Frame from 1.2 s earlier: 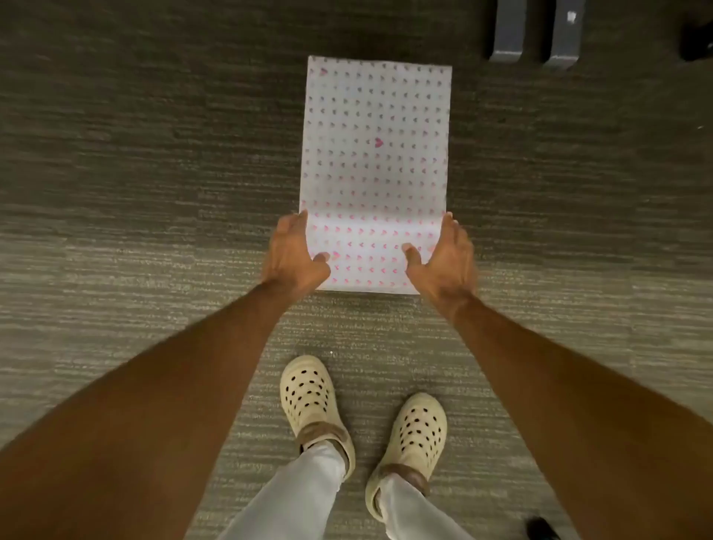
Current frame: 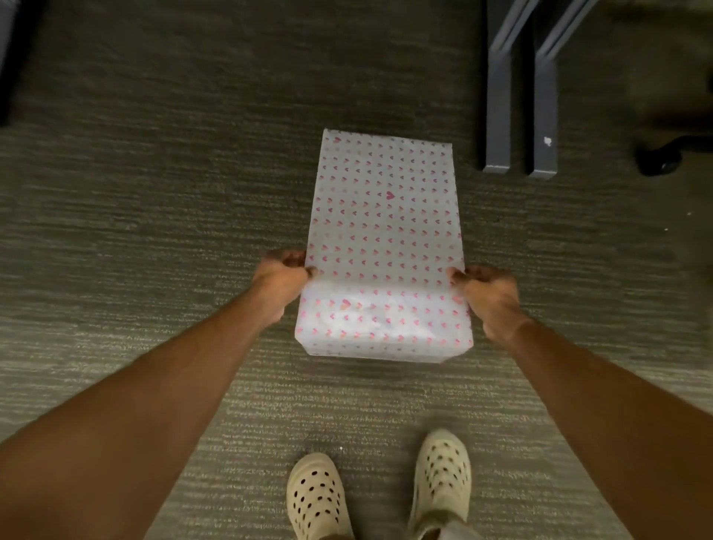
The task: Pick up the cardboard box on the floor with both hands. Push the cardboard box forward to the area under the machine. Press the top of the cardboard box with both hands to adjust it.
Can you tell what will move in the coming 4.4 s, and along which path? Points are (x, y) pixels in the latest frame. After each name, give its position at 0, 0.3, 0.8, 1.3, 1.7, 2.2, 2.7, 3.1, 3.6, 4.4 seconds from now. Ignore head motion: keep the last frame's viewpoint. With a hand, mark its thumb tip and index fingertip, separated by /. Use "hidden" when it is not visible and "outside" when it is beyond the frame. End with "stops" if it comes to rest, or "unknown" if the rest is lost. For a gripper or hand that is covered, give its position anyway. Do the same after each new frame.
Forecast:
white box with pink heart pattern: (385, 245) (395, 188) (401, 118) (406, 91) (408, 100) stops
left hand: (316, 268)/(314, 257) (330, 204)/(331, 201) (341, 124)/(341, 120) (348, 90)/(350, 85) (349, 97)/(349, 94) (356, 101)/(345, 95) (393, 71)/outside (405, 79)/(386, 1) (401, 84)/(381, 8) (344, 98)/(340, 100)
right hand: (447, 271)/(452, 270) (456, 201)/(455, 206) (452, 123)/(453, 131) (451, 95)/(457, 101) (454, 98)/(460, 103) (447, 106)/(451, 112) (428, 73)/(468, 16) (430, 76)/(472, 13) (429, 81)/(469, 17) (447, 104)/(456, 104)

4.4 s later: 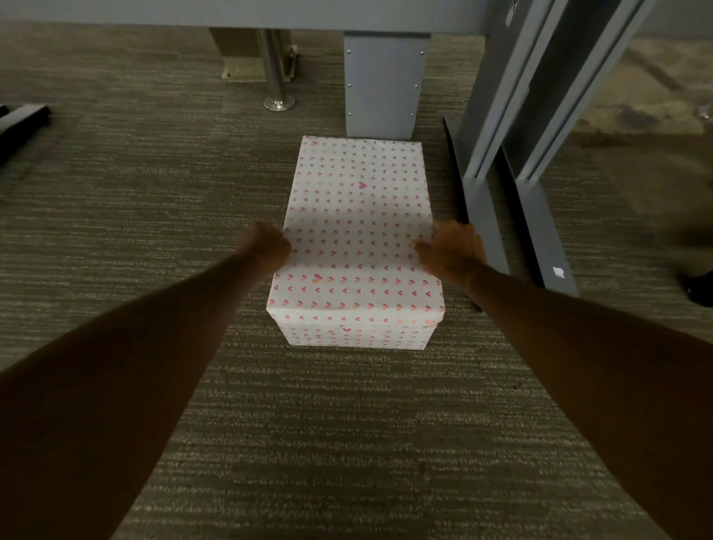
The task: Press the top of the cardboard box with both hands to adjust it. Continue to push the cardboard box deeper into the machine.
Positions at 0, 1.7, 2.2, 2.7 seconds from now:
white box with pink heart pattern: (358, 244) (427, 213) stops
right hand: (416, 241)/(429, 240) (480, 199)/(489, 202) (477, 205)/(491, 208) (468, 217)/(498, 202)

